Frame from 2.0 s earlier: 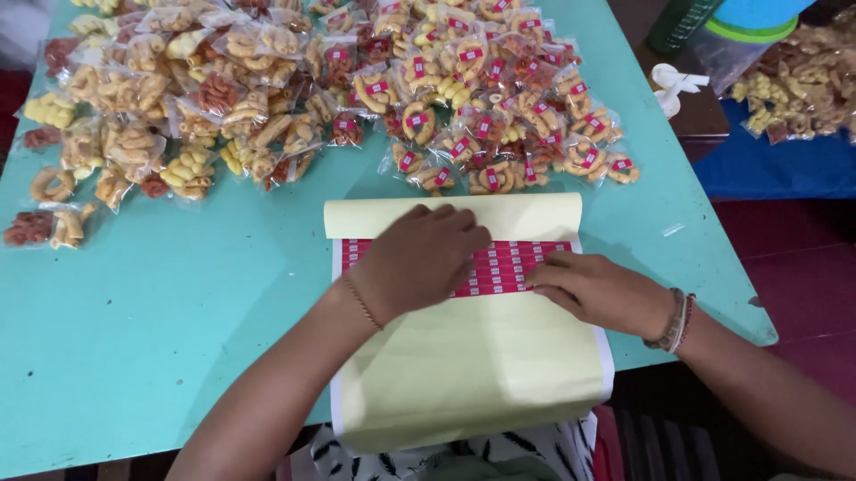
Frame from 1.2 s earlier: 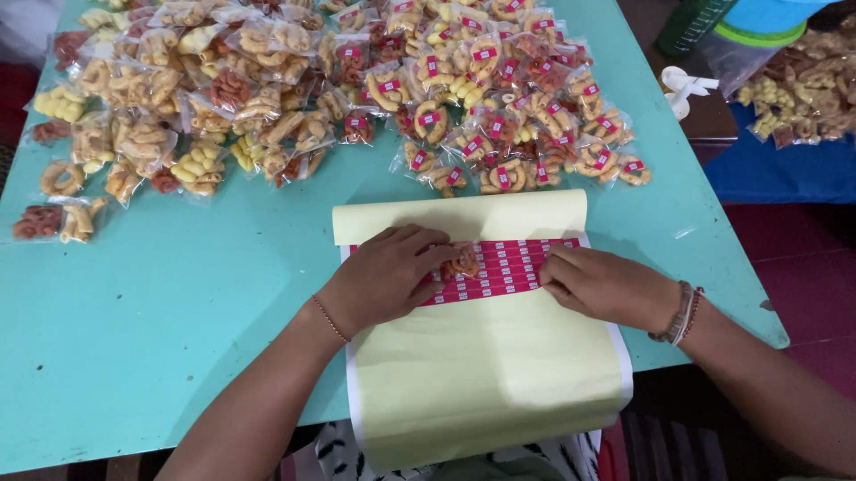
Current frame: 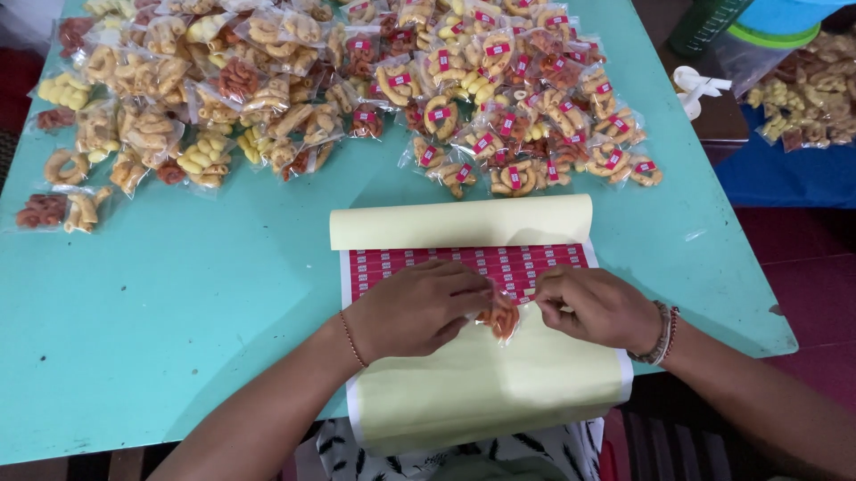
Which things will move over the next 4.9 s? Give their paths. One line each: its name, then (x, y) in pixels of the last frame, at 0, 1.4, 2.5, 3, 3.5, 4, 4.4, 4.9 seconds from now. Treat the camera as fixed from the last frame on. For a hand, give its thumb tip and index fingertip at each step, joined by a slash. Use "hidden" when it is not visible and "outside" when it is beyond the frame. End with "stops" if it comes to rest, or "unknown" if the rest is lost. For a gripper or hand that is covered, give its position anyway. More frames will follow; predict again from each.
small red label sticker: (530, 294) (504, 316) (501, 304) (511, 309) (508, 306) (510, 309) (502, 311) (503, 311)
left hand: (467, 320)/(489, 307) (483, 314)/(496, 307) (479, 310)/(498, 314) (479, 312)/(496, 314) (478, 308)/(495, 313) (476, 306)/(492, 314) (481, 309)/(489, 315) (465, 318)/(484, 322)
right hand: (541, 301)/(538, 299) (523, 315)/(516, 311) (525, 317)/(518, 311) (526, 314)/(516, 304) (525, 322)/(516, 312) (524, 325)/(528, 316) (518, 337)/(515, 315) (517, 337)/(515, 315)

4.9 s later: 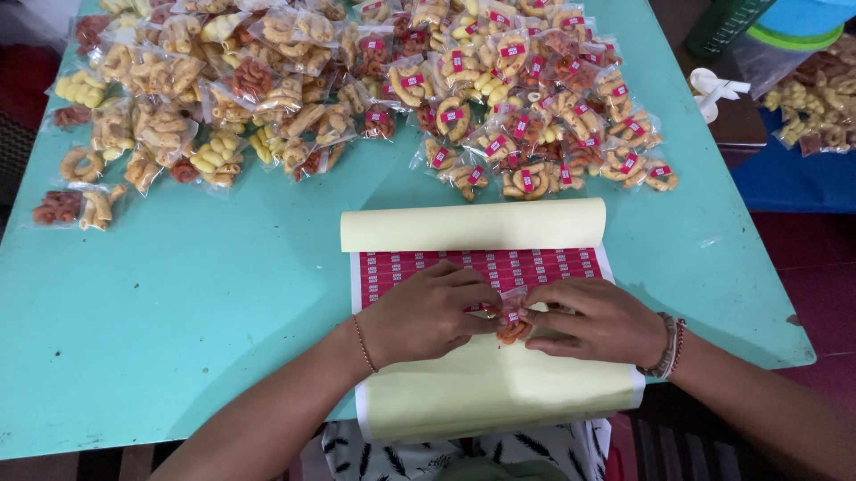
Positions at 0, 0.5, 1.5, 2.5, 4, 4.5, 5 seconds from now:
clear packet of red-orange snacks: (514, 321) (511, 322) (509, 317) (557, 59) (549, 11) stops
clear packet of tan ring snacks: (294, 155) (294, 155) (294, 155) (224, 152) (484, 269) stops
small red label sticker: (514, 317) (510, 314) (504, 315) (557, 56) hidden hidden hidden
left hand: (476, 323)/(495, 327) (472, 323)/(491, 325) (437, 307)/(467, 300) (248, 140)/(232, 139) (478, 302)/(490, 289) (475, 296)/(487, 288) (473, 296)/(485, 286)
right hand: (528, 343)/(526, 321) (527, 341)/(514, 319) (527, 341)/(519, 321) (565, 83)/(565, 43) (552, 306)/(542, 295) (550, 304)/(538, 293) (546, 303)/(536, 291)

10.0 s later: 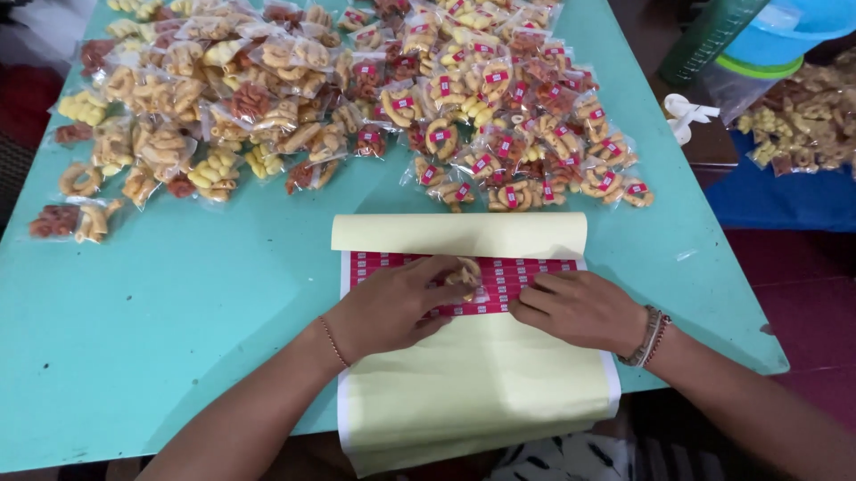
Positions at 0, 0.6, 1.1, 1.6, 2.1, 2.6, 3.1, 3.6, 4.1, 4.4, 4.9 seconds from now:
clear packet of tan ring snacks: (465, 277) (465, 278) (474, 291) (485, 307) (477, 309) (486, 315) (496, 319) stops
small red label sticker: hidden (508, 302) (516, 294) (515, 295) (508, 297) (510, 298) (499, 323) (499, 316) stops
left hand: (446, 318)/(465, 296) (448, 318)/(468, 295) (455, 326)/(480, 303) (462, 334)/(480, 313) (460, 321)/(475, 325) (463, 323)/(471, 315) (464, 320)/(478, 321) (454, 329)/(479, 324) (457, 337)/(481, 326) stops
right hand: (527, 306)/(523, 308) (524, 305)/(515, 296) (533, 298)/(531, 293) (533, 293)/(538, 293) (525, 299)/(529, 292) (530, 300)/(525, 292) (519, 321)/(515, 315) (519, 316)/(511, 309) (519, 313)/(511, 307) (519, 316)/(506, 309) (526, 319)/(509, 311)

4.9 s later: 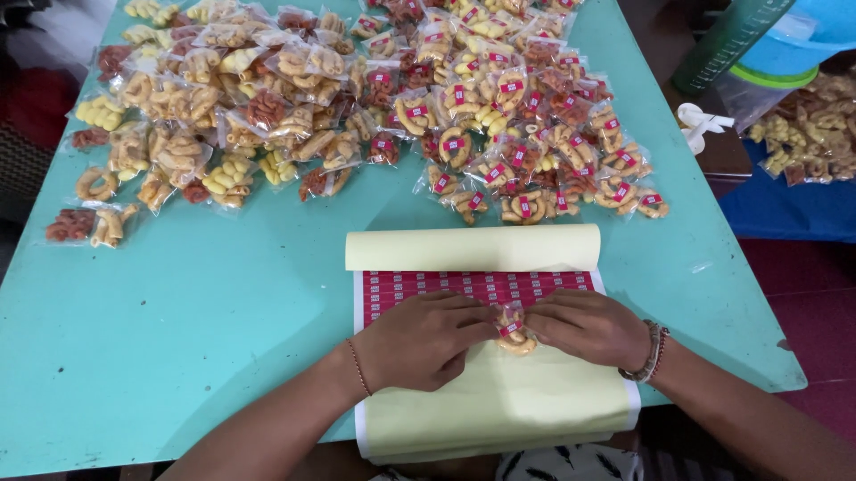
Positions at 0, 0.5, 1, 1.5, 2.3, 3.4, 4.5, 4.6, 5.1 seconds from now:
left hand: (462, 348)/(493, 335) (463, 350)/(494, 334) (460, 357)/(497, 338) (461, 357)/(505, 336) (463, 355)/(507, 335) (462, 366)/(509, 327) (458, 361)/(495, 327) (458, 364)/(494, 326) (425, 292)/(436, 267)
right hand: (538, 331)/(521, 322) (537, 336)/(519, 323) (537, 336)/(520, 325) (538, 331)/(524, 324) (548, 338)/(518, 330) (535, 357)/(525, 329) (529, 350)/(524, 330) (530, 350)/(522, 328) (522, 359)/(525, 336)

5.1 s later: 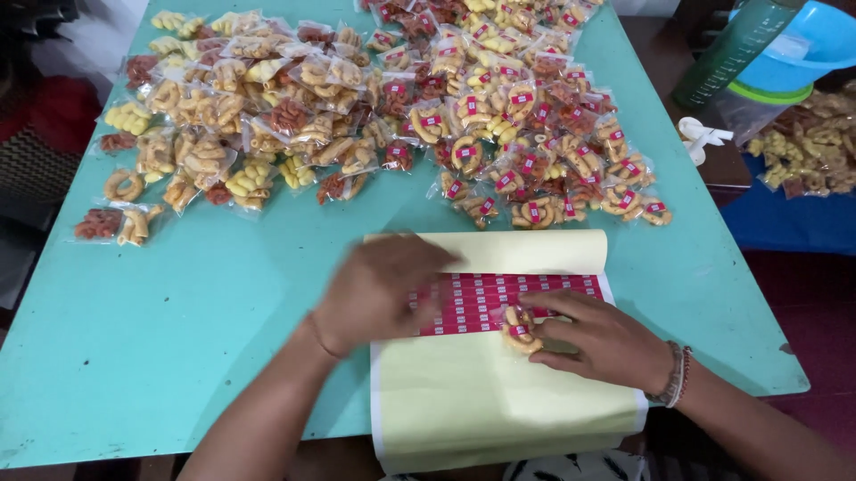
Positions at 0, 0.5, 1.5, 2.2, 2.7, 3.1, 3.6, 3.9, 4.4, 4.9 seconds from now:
clear packet of tan ring snacks: (519, 330) (540, 225) (540, 128) stops
clear packet of dark red snacks: (333, 187) (328, 185) (318, 171) (482, 304) (481, 299) (478, 299) (489, 293) stops
small red label sticker: (520, 330) (537, 224) (540, 126) stops
left hand: (445, 288)/(455, 266) (350, 213)/(336, 189) (333, 187)/(320, 182) (485, 333)/(484, 305) (479, 328)/(479, 301) (477, 325)/(481, 298) (491, 351)/(495, 318) stops
right hand: (534, 358)/(537, 337) (547, 251)/(549, 219) (538, 288)/(527, 274) (529, 332)/(520, 318) (537, 324)/(522, 318) stops

